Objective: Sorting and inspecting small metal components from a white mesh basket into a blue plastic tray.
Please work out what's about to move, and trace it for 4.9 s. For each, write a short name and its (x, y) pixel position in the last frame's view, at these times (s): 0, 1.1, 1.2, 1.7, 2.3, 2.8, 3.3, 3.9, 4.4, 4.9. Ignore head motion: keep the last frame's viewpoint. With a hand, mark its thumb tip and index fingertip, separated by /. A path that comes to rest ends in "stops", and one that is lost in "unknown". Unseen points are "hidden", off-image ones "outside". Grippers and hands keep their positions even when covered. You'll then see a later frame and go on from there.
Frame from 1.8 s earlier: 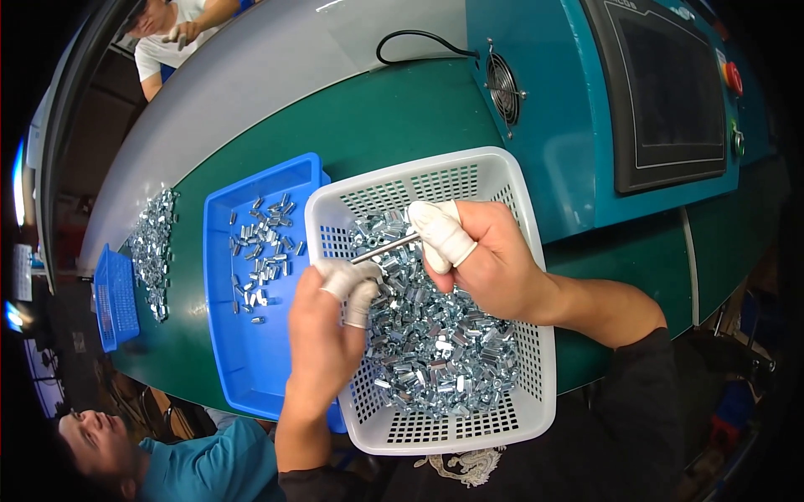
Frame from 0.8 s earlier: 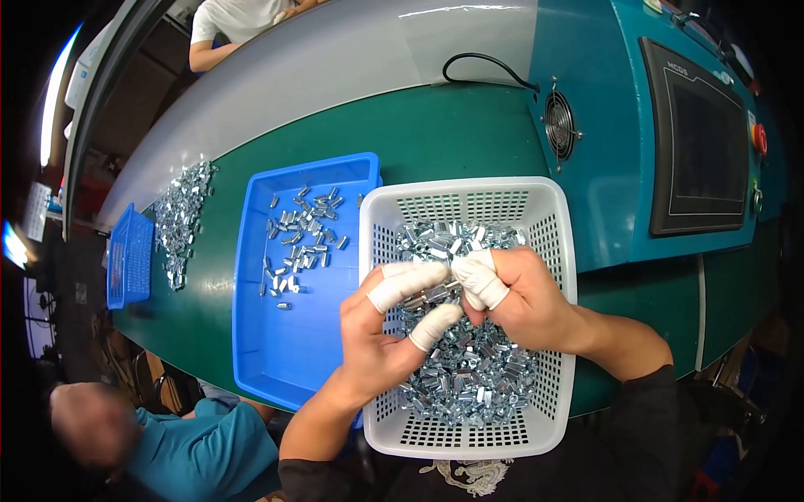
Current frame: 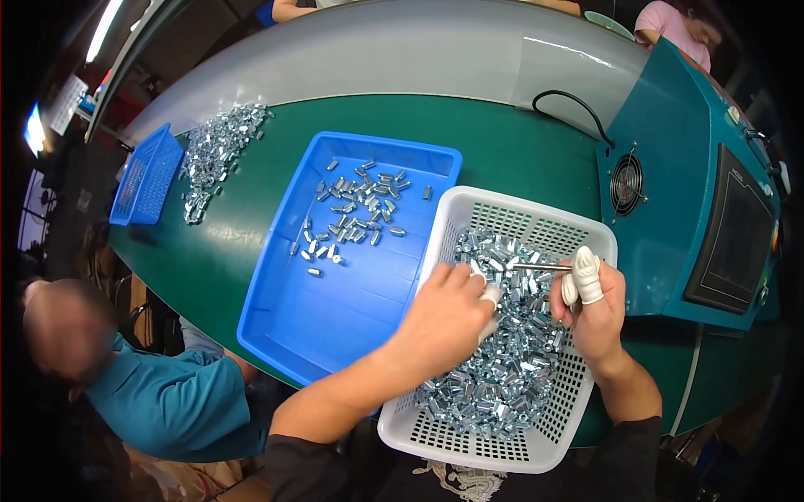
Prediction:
thin steel rod tool: (546, 267) (527, 268) (516, 276) (502, 306) (514, 301) (537, 273) (528, 277) (518, 284) (524, 278) (521, 272)
small silver metal sleeve: hidden (473, 265) (472, 273) (476, 310) (491, 301) hidden hidden hidden hidden hidden
left hand: (488, 311)/(490, 286) (477, 287)/(481, 260) (477, 292)/(482, 265) (502, 320)/(504, 299) (503, 311)/(501, 300) (482, 280)/(479, 254) (477, 320)/(473, 312) (468, 331)/(468, 329) (481, 346)/(481, 332) (497, 323)/(503, 308)
right hand: (585, 253)/(567, 294) (558, 260)/(550, 303) (543, 267)/(539, 308) (529, 290)/(524, 327) (534, 293)/(535, 329) (576, 263)/(555, 298) (565, 271)/(548, 292) (546, 275)/(539, 308) (553, 269)/(545, 306) (557, 265)/(546, 300)

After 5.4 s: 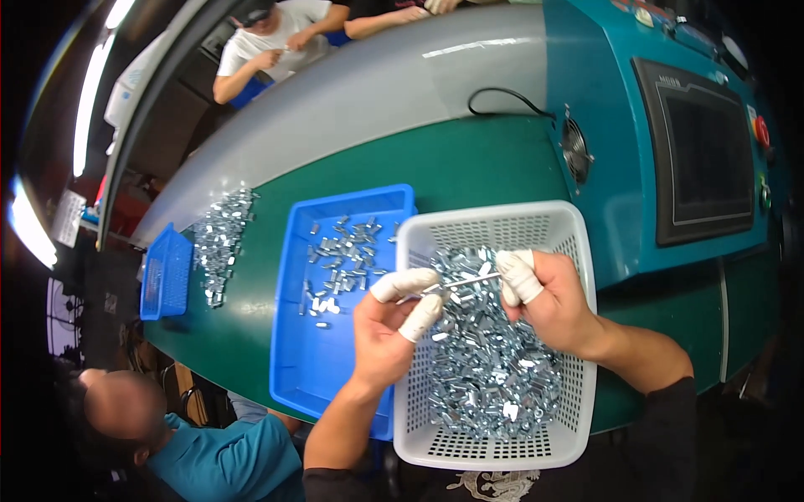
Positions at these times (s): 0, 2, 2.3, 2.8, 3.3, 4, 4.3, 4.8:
thin steel rod tool: (476, 279) (483, 268) (486, 267) (485, 277) (494, 261) (467, 309) (472, 310) (496, 260)
small silver metal sleeve: hidden hidden hidden hidden (494, 322) (458, 315) (463, 313) hidden
left hand: (433, 304)/(428, 280) (389, 263)/(376, 248) (499, 354)/(488, 331) (503, 366)/(504, 342) (493, 335)/(496, 316) (456, 322)/(457, 304) (465, 324)/(464, 320) (485, 330)/(478, 291)
right hand: (501, 267)/(503, 299) (516, 240)/(521, 290) (522, 240)/(520, 288) (515, 252)/(521, 298) (528, 237)/(525, 287) (483, 296)/(492, 326) (481, 309)/(500, 344) (525, 238)/(520, 284)

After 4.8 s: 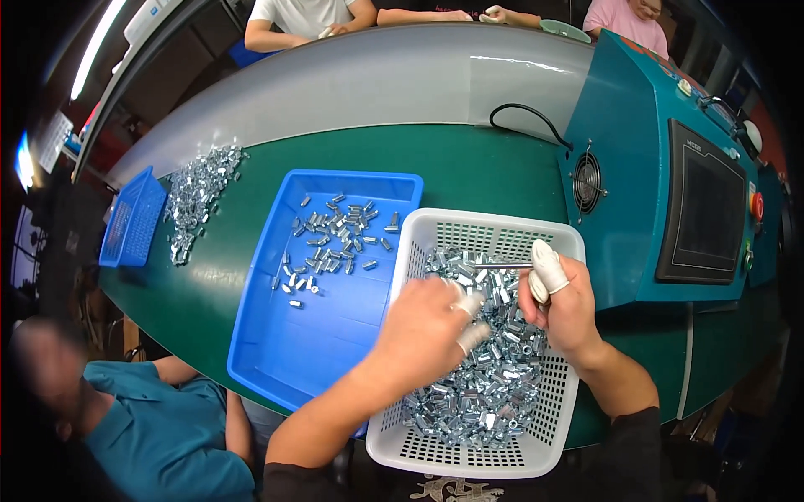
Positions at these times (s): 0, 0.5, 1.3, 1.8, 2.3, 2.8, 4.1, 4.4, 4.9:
thin steel rod tool: (507, 265) (496, 275) (503, 270) (489, 289) (482, 302) (483, 301) (511, 273) (511, 282) (501, 271)
small silver metal sleeve: hidden hidden (453, 281) (451, 292) (448, 310) (453, 308) hidden hidden hidden
left hand: (475, 333)/(475, 294) (463, 347)/(474, 337) (452, 295)/(445, 276) (458, 304)/(451, 284) (478, 317)/(476, 296) (475, 318)/(474, 299) (407, 267)/(391, 228) (481, 354)/(476, 332) (466, 352)/(476, 336)
right hand: (541, 249)/(526, 293) (530, 257)/(523, 305) (540, 255)/(531, 305) (520, 273)/(517, 318) (513, 283)/(508, 323) (513, 284)/(507, 323) (549, 258)/(524, 278) (549, 264)/(528, 289) (540, 257)/(520, 282)

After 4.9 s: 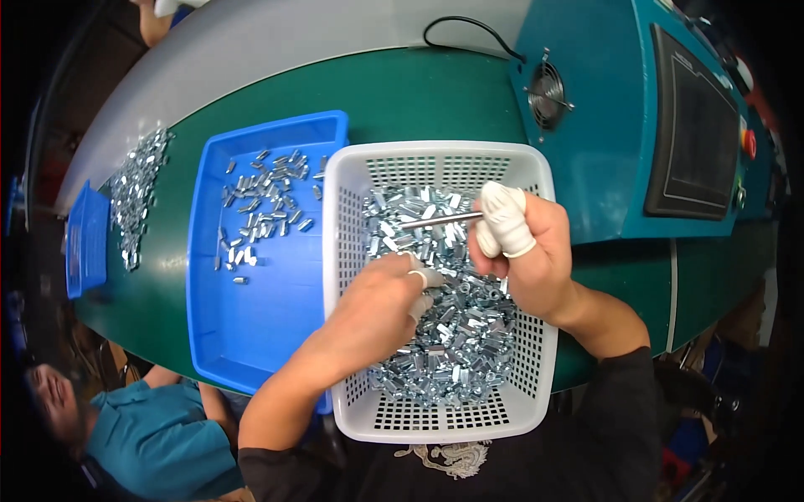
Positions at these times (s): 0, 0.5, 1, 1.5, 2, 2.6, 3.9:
thin steel rod tool: (447, 218) (434, 237) (429, 247) (427, 257) (439, 266) (471, 200) (444, 226)
small silver metal sleeve: hidden (409, 251) (390, 252) (397, 265) (424, 269) hidden hidden
left hand: (428, 306)/(436, 287) (415, 275)/(411, 248) (405, 266)/(397, 241) (415, 277)/(414, 245) (423, 271)/(426, 255) (343, 218)/(329, 201) (409, 332)/(402, 323)
right hand: (496, 197)/(474, 228) (476, 211)/(480, 261) (466, 225)/(472, 269) (459, 235)/(471, 280) (455, 251)/(467, 286) (521, 184)/(496, 218) (489, 210)/(480, 248)

